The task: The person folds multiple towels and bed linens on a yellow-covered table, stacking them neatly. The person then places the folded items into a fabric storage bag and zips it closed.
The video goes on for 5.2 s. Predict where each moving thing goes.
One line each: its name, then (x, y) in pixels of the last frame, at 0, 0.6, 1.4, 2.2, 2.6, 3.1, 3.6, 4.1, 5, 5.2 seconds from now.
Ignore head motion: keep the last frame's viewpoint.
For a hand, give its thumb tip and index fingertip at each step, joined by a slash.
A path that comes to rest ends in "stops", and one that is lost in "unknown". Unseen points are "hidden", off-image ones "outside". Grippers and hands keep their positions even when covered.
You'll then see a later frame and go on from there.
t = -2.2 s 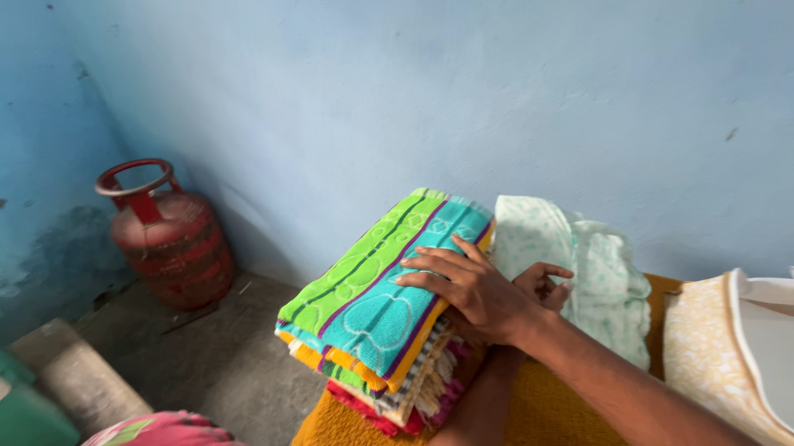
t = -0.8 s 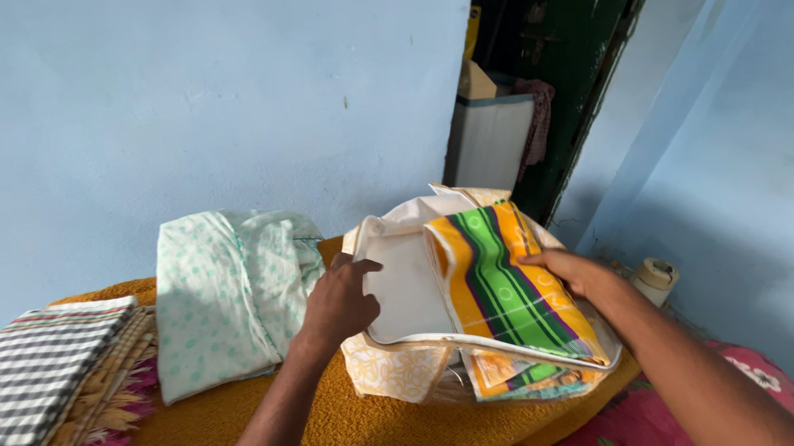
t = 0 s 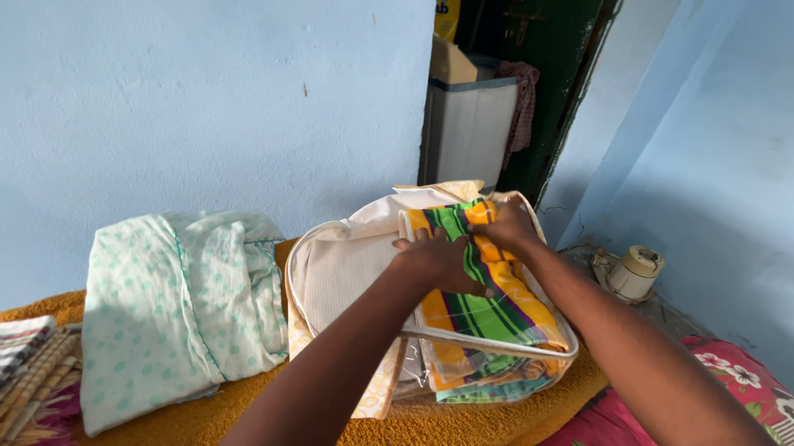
green, orange and turquoise striped towel: (484, 285) (481, 283) (466, 266) (454, 267) stops
black and white checkered towel: (22, 344) (22, 344) (22, 344) (22, 344) (22, 344) (22, 344) outside (18, 384) (393, 170) (462, 174)
left hand: (486, 305)/(467, 241) (469, 336)/(437, 270) (424, 325)/(405, 273) (429, 328)/(406, 275) (352, 312)/(347, 277) outside outside outside (98, 176)/(71, 134) (329, 217)/(321, 202)
right hand: (468, 230)/(484, 212) (462, 268)/(461, 216) (433, 299)/(432, 254) (437, 290)/(442, 247) (407, 273)/(416, 268) (123, 403)/(118, 382) (114, 443)/(98, 413) outside/(28, 390) (412, 68)/(399, 54) (453, 150)/(443, 157)

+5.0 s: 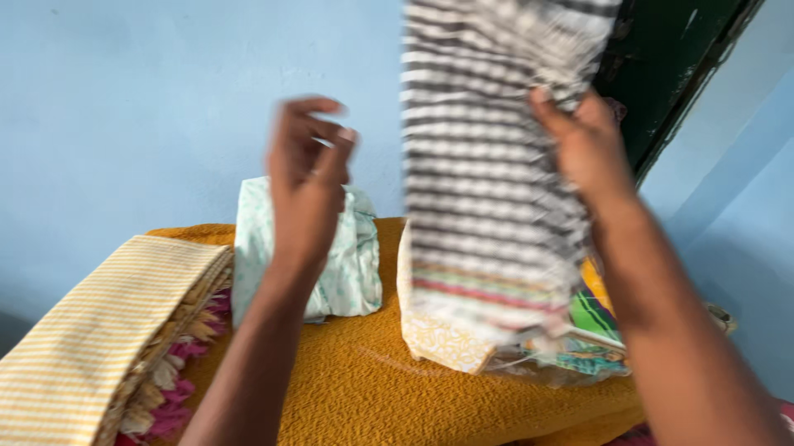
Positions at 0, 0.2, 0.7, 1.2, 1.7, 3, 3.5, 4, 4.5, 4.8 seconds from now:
black and white checkered towel: (496, 173) (543, 189) (482, 265) (473, 258) (463, 253) stops
thin-striped pale yellow towel: (105, 334) (105, 334) (105, 334) (105, 334) (105, 334) (105, 334) (175, 319) (144, 311) (223, 226) (360, 181)
cream patterned fabric storage bag: (502, 334) (502, 334) (513, 285) (509, 276) (514, 276) (427, 284) stops
left hand: (347, 138)/(336, 111) (443, 201)/(437, 189) (421, 242)/(427, 209) (423, 249)/(423, 192) (420, 252)/(432, 220) (365, 248)/(366, 228) (97, 335)/(48, 361) (71, 292)/(101, 269) (137, 242)/(115, 183) (299, 151)/(241, 85)
right hand: (543, 98)/(531, 87) (543, 167)/(530, 172) (498, 246)/(490, 243) (484, 245)/(474, 236) (448, 262)/(472, 242) (453, 213)/(454, 206) (204, 352)/(159, 303) (178, 379)/(129, 319) (269, 225)/(268, 212) (422, 125)/(419, 98)

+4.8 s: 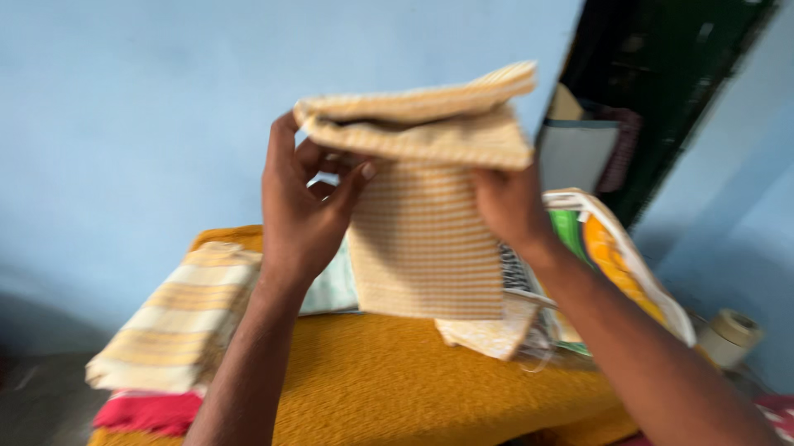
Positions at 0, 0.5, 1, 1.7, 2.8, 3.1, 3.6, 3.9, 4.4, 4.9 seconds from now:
thin-striped pale yellow towel: (422, 192) (597, 279) (607, 279) (436, 272) (436, 272) (436, 272) (436, 272) (436, 272) (436, 272) hidden
orange and cream plaid towel: (176, 320) (176, 320) (176, 320) (176, 320) (216, 310) (222, 319) (428, 240) (598, 222) (583, 286) (571, 265)
cream patterned fabric storage bag: (558, 291) (558, 291) (562, 294) (455, 294) (455, 294) (455, 294) (455, 294) (455, 294) (556, 296) (480, 296)
left hand: (370, 168)/(329, 115) (573, 307)/(569, 265) (588, 369)/(582, 353) (426, 272)/(430, 265) (165, 367)/(157, 318) (169, 342)/(176, 309) (424, 162)/(374, 118) (506, 210)/(489, 180) (454, 272)/(462, 234) (425, 257)/(403, 232)
right hand: (469, 147)/(467, 124) (589, 269)/(595, 273) (584, 275)/(584, 239) (503, 236)/(511, 226) (212, 311)/(205, 311) (248, 357)/(200, 314) (444, 220)/(442, 189) (611, 173)/(599, 175) (540, 287)/(546, 250) (490, 241)/(505, 210)

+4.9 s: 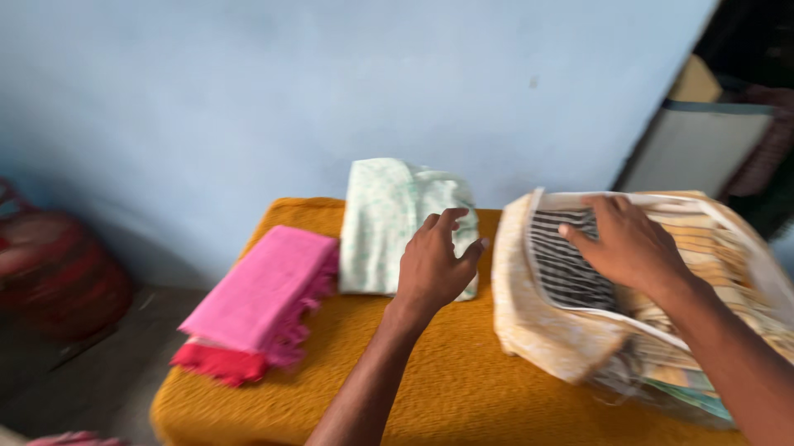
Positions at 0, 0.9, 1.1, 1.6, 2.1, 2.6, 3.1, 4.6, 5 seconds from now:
pink fringed towel: (267, 291) (268, 282) (278, 270) (495, 197) (551, 259) (549, 260) (550, 254) stops
red towel with white stripe: (221, 363) (221, 363) (221, 363) (221, 363) (221, 363) (221, 363) (221, 363) (312, 251) (688, 183)
left hand: (484, 243)/(463, 212) (233, 270)/(242, 245) (239, 233)/(260, 213) (403, 203)/(407, 155) (507, 269)/(513, 224) (504, 258)/(499, 221) (507, 236)/(507, 197) (251, 250)/(277, 202) (614, 150)/(599, 144)
right hand: (563, 233)/(587, 200) (295, 339)/(259, 272) (285, 312)/(283, 248) (535, 164)/(540, 131) (556, 268)/(582, 258) (520, 280)/(526, 233) (528, 290)/(523, 245) (337, 244)/(346, 197) (727, 147)/(745, 113)

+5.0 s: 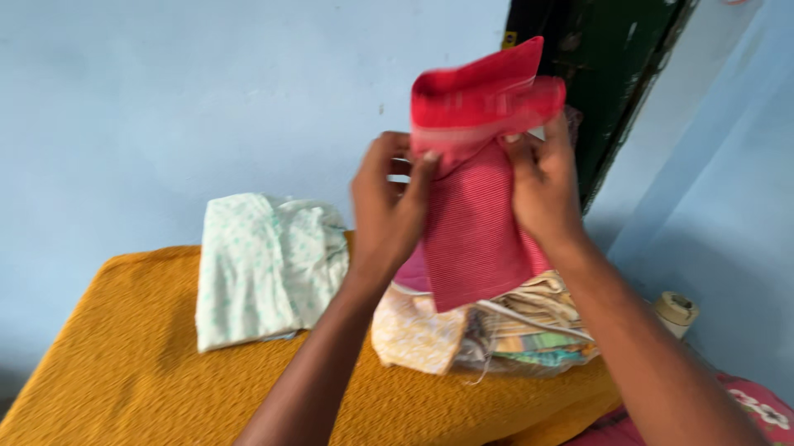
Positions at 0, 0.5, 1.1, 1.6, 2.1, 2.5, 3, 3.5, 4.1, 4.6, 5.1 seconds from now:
red towel with white stripe: (478, 180) (523, 269) (518, 301) stops
mint green dotted cloth: (270, 269) (270, 269) (270, 269) (217, 248) (199, 253) (206, 276) (294, 237) (491, 234) (484, 250) (474, 248) (474, 248)
white floral cloth: hidden hidden hidden (253, 295) (253, 295) (253, 295) (253, 295) (253, 295) (253, 295) (253, 295) (254, 258)
left hand: (430, 160)/(420, 157) (487, 281)/(481, 266) (241, 282)/(194, 281) (220, 262)/(236, 256) (194, 266)/(238, 249) (142, 284)/(202, 256) (197, 192)/(279, 177) (422, 213)/(395, 193) (428, 307)/(409, 246) (255, 258)/(216, 248) (237, 266)/(244, 267)
right hand: (506, 147)/(514, 119) (491, 255)/(493, 224) (383, 242)/(392, 203) (256, 303)/(253, 235) (258, 301)/(209, 270) (219, 259)/(224, 194) (355, 155)/(361, 163) (536, 204)/(544, 215) (477, 273)/(460, 236) (428, 222)/(438, 206) (254, 334)/(257, 236)

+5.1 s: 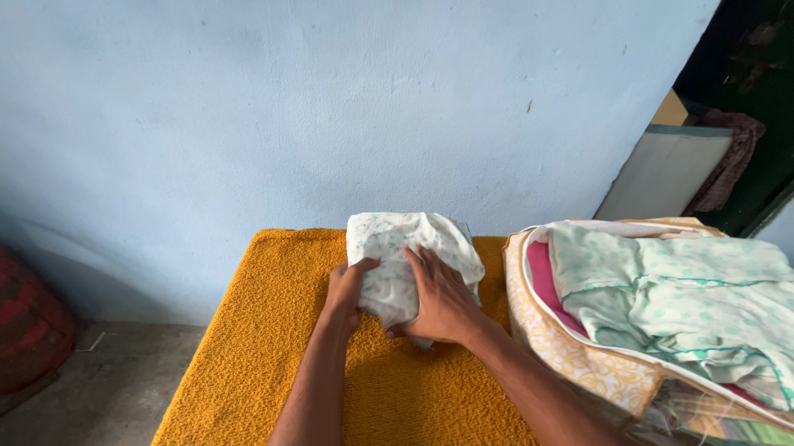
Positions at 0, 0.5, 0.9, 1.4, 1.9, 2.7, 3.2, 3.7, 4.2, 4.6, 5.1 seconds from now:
white floral cloth: (409, 266) (415, 254) (630, 201) (670, 323) (656, 324) (674, 343) (675, 340) (636, 335) (657, 340) stops
cream patterned fabric storage bag: (648, 341) (648, 341) (648, 341) (655, 362) (651, 350) (683, 361) (683, 361) (688, 355) (690, 340) (654, 320) (695, 324)
left hand: (374, 262)/(376, 262) (340, 226)/(374, 224) (517, 138)/(563, 138) (549, 267)/(557, 248) (519, 209)/(511, 207) (687, 373)/(657, 285) (744, 351)/(725, 286) (771, 376)/(733, 327) (712, 240)/(708, 237) (666, 249)/(659, 234) (726, 249)/(738, 234)
right hand: (389, 339)/(407, 240) (435, 249)/(415, 215) (653, 241)/(642, 179) (685, 265)/(673, 242) (606, 344)/(602, 284) (704, 369)/(697, 297) (775, 346)/(779, 302) outside (742, 259)/(732, 240) (735, 251)/(741, 243) (752, 263)/(756, 250)

